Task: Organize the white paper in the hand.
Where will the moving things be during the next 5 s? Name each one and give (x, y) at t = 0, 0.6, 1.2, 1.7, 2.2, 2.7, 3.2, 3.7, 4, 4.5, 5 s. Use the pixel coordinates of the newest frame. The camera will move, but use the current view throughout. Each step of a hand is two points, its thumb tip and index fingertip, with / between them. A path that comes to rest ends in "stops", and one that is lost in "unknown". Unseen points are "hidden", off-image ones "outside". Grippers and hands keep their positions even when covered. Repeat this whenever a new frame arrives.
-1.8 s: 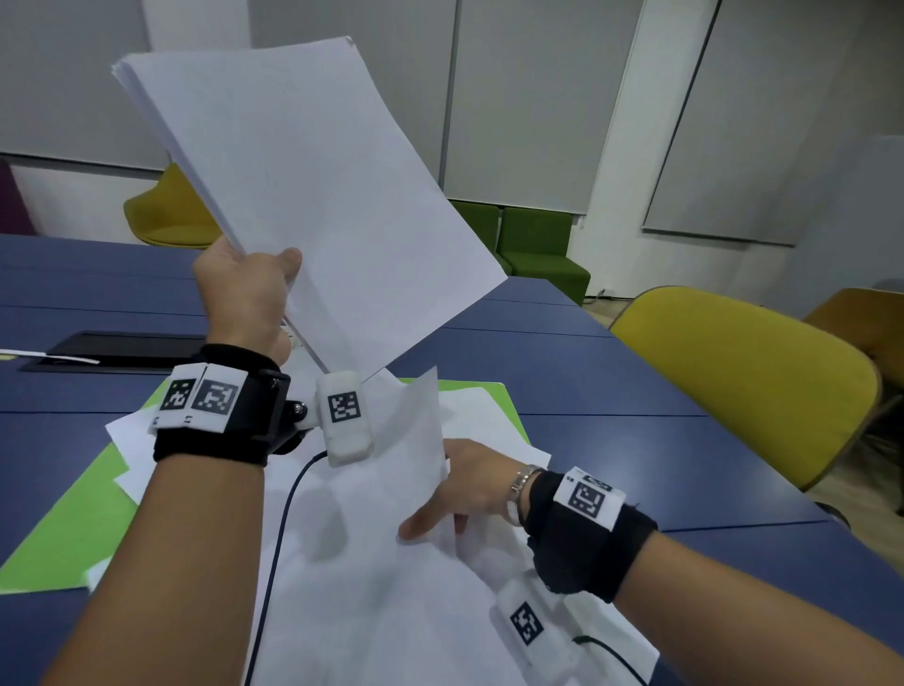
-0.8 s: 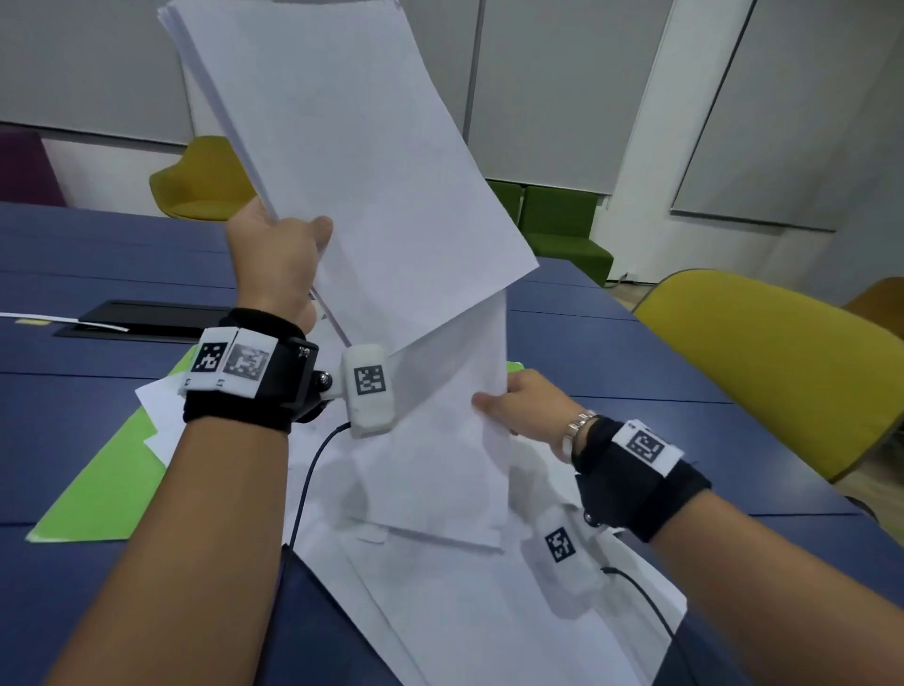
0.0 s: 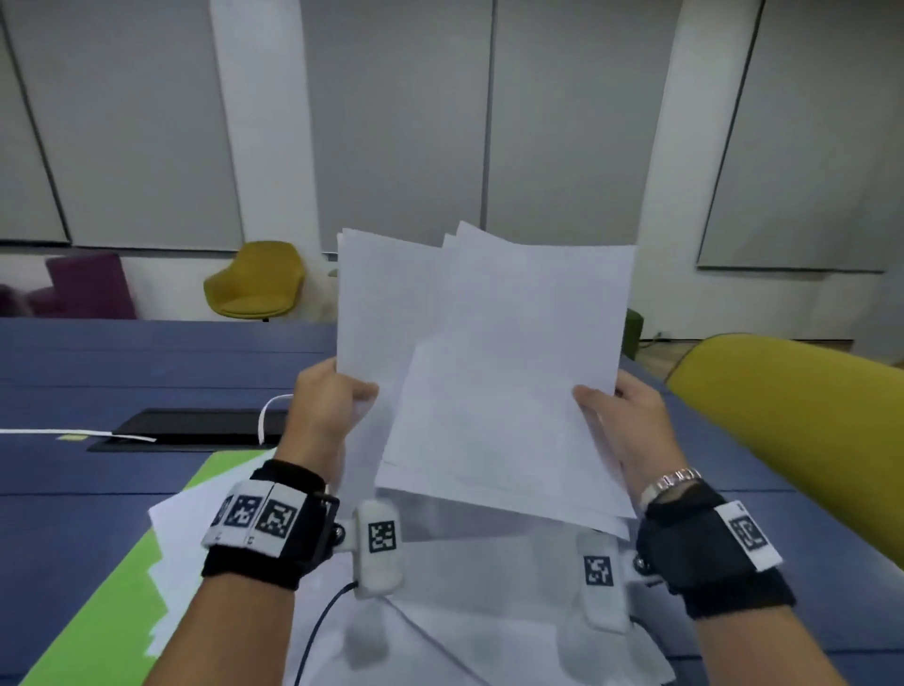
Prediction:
stack of white paper: (403, 332) (502, 352) (499, 391) (502, 403) (500, 403) (501, 404) (497, 404) (393, 315) (388, 305) (389, 311) (386, 317)
few white paper sheets: hidden hidden hidden hidden hidden hidden hidden (477, 572) (484, 579) (487, 575) (488, 552)
left hand: (370, 397)/(384, 371) (429, 384)/(431, 359) (433, 397)/(422, 358) (454, 416)/(431, 382) (447, 426)/(434, 382) (443, 427)/(433, 387) (444, 443)/(435, 391) (377, 374)/(349, 327) (373, 364)/(341, 314) stops
right hand: (577, 393)/(572, 379) (560, 377)/(577, 348) (558, 405)/(566, 383) (558, 421)/(574, 390) (562, 426)/(570, 397) (577, 427)/(582, 413) (567, 427)/(568, 418) (585, 449)/(576, 443) (512, 565)/(550, 517) (514, 547)/(556, 503) (542, 511)/(563, 503)

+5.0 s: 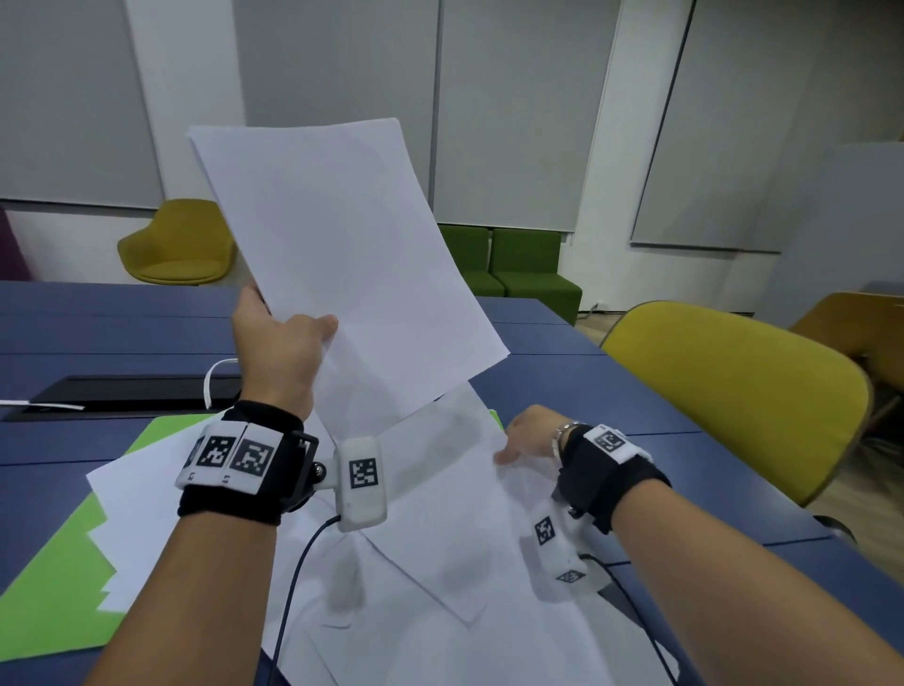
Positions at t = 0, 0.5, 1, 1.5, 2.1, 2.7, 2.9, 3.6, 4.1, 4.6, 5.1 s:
stack of white paper: (346, 272) (310, 285) (366, 308) (449, 320) (443, 345) (451, 325) (450, 322) (454, 347) (452, 354) (461, 362) (355, 292)
few white paper sheets: (445, 495) (606, 292) (468, 354) hidden hidden hidden hidden hidden hidden hidden hidden
left hand: (331, 320)/(299, 274) (288, 337)/(265, 292) (388, 376)/(396, 336) (388, 345)/(373, 310) (394, 350)/(362, 318) (385, 347)/(382, 309) (386, 346)/(379, 311) (392, 375)/(390, 344) (389, 391)/(393, 360) (397, 372)/(394, 339) (318, 342)/(308, 294)
right hand: (494, 457)/(512, 449) (648, 329)/(636, 348) (531, 355)/(540, 355) (513, 338)/(523, 314) (503, 376)/(518, 348) (506, 365)/(511, 339) (504, 363)/(513, 337) (511, 379)/(513, 359) (511, 390)/(508, 369) (499, 368)/(509, 351) (478, 421)/(491, 438)

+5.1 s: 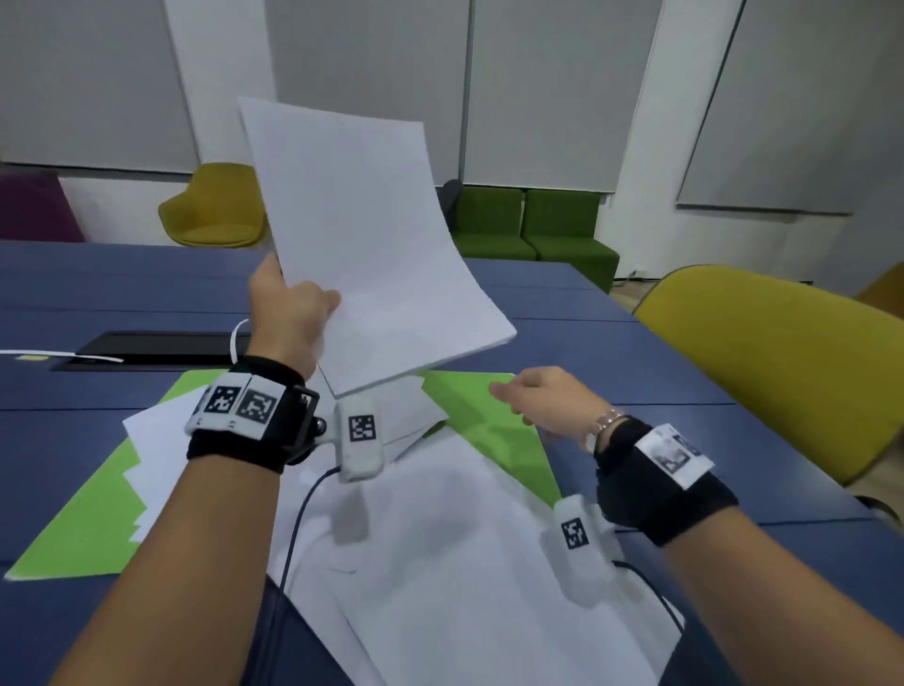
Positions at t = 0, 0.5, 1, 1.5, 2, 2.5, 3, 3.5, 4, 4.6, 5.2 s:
stack of white paper: (367, 248) (330, 222) (349, 233) (320, 256) (401, 291) (481, 314) (467, 295) (445, 254) (462, 299) (467, 305) (532, 325)
loose white paper sheets: (473, 580) (473, 593) (527, 529) (579, 359) (502, 331) hidden hidden hidden hidden hidden hidden
left hand: (330, 298)/(319, 248) (290, 287)/(281, 226) (305, 290)/(303, 240) (284, 303)/(281, 265) (386, 340)/(400, 290) (430, 330)/(415, 292) (405, 314)/(402, 278) (395, 296)/(383, 264) (405, 287)/(394, 258) (406, 306)/(392, 256) (465, 283)/(446, 188)
right hand: (492, 382)/(505, 401) (469, 516)/(495, 478) (551, 430)/(551, 430) (651, 330)/(654, 317) (574, 317)/(581, 303) (549, 293)/(572, 265) (520, 301)/(538, 268) (507, 316)/(524, 295) (522, 300)/(539, 282) (528, 303)/(543, 279) (618, 276)/(627, 257)

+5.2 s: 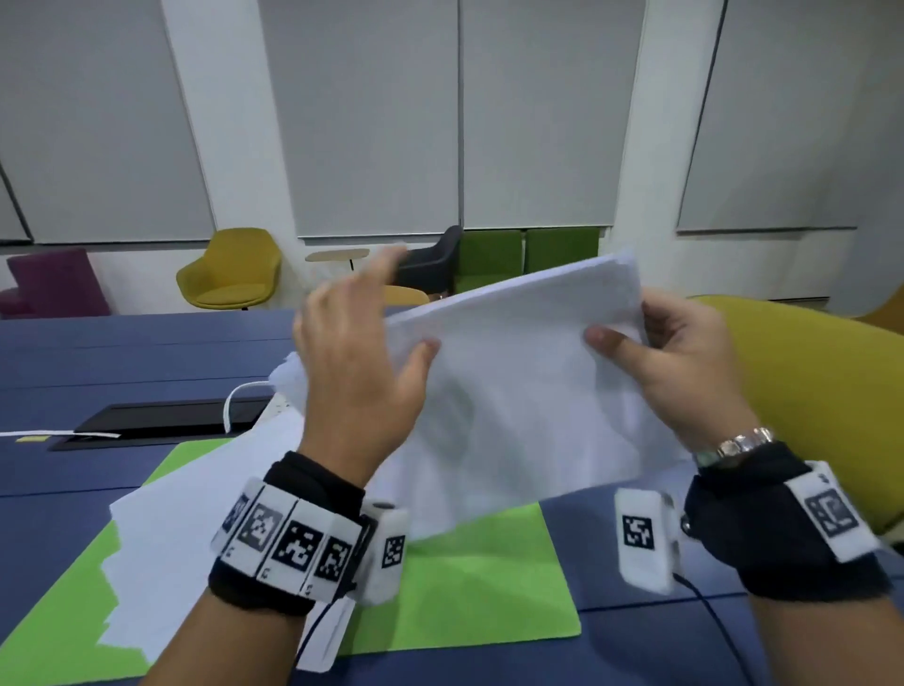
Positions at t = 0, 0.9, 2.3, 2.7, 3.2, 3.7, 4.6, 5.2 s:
stack of white paper: (501, 389) (597, 420) (598, 423) (599, 402) (610, 387) (601, 395) (611, 349) (629, 368)
left hand: (430, 350)/(403, 261) (502, 408)/(482, 375) (490, 436)/(494, 394) (492, 404)/(491, 369) (499, 402)/(502, 365) (496, 416)/(501, 381) (485, 355)/(492, 319) (542, 330)/(496, 227)
right hand: (588, 332)/(593, 313) (706, 430)/(717, 395) (705, 445)/(701, 411) (704, 423)/(712, 388) (698, 416)/(722, 380) (697, 433)/(711, 392) (713, 397)/(771, 367) (700, 376)/(726, 390)

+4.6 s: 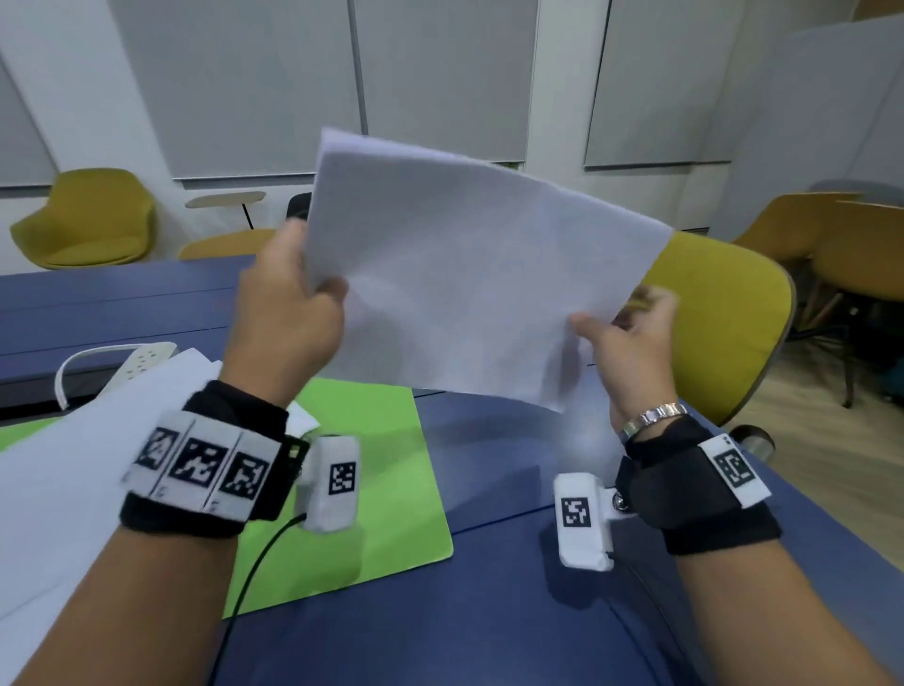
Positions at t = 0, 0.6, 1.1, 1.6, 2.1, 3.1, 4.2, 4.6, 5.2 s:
stack of white paper: (473, 272) (479, 287) (498, 272) (504, 305) (497, 303) (426, 393) (446, 398) stops
fanned white paper sheets: (92, 481) (92, 481) (92, 481) (92, 481) (92, 481) (92, 481) (154, 518) (160, 512) (136, 494)
left hand: (333, 287)/(338, 244) (373, 248)/(296, 118) (420, 300)/(411, 265) (429, 347)/(422, 322) (422, 347)/(412, 328) (295, 383)/(288, 379) (161, 467)/(120, 456) (148, 462)/(105, 429) (77, 440)/(66, 426)
right hand: (574, 313)/(626, 280) (548, 290)/(567, 300) (551, 307)/(560, 280) (562, 332)/(572, 306) (559, 340)/(568, 319) (459, 407)/(470, 363) (481, 403)/(483, 366) (481, 405)/(485, 370) (483, 406)/(488, 372)

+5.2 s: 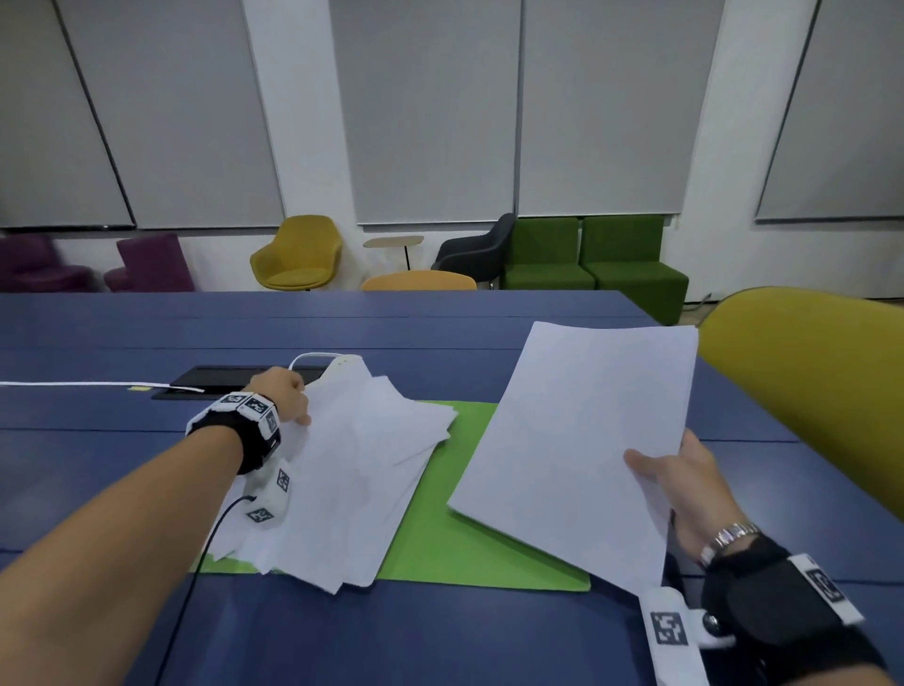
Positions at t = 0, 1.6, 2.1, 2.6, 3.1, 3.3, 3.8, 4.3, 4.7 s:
stack of white paper: (586, 446) (583, 469) (582, 436) (580, 397) (557, 350) (544, 361) (541, 356) (586, 323) (586, 348)
fanned white paper sheets: (339, 467) (492, 271) (560, 431) hidden hidden hidden hidden hidden hidden
left hand: (303, 418)/(299, 406) (404, 254)/(408, 251) (502, 391)/(466, 385) (507, 376)/(501, 360) (500, 348)/(487, 329) (486, 375)/(482, 343) (478, 325)/(494, 306) (458, 308)/(370, 275) (471, 390)/(465, 360)

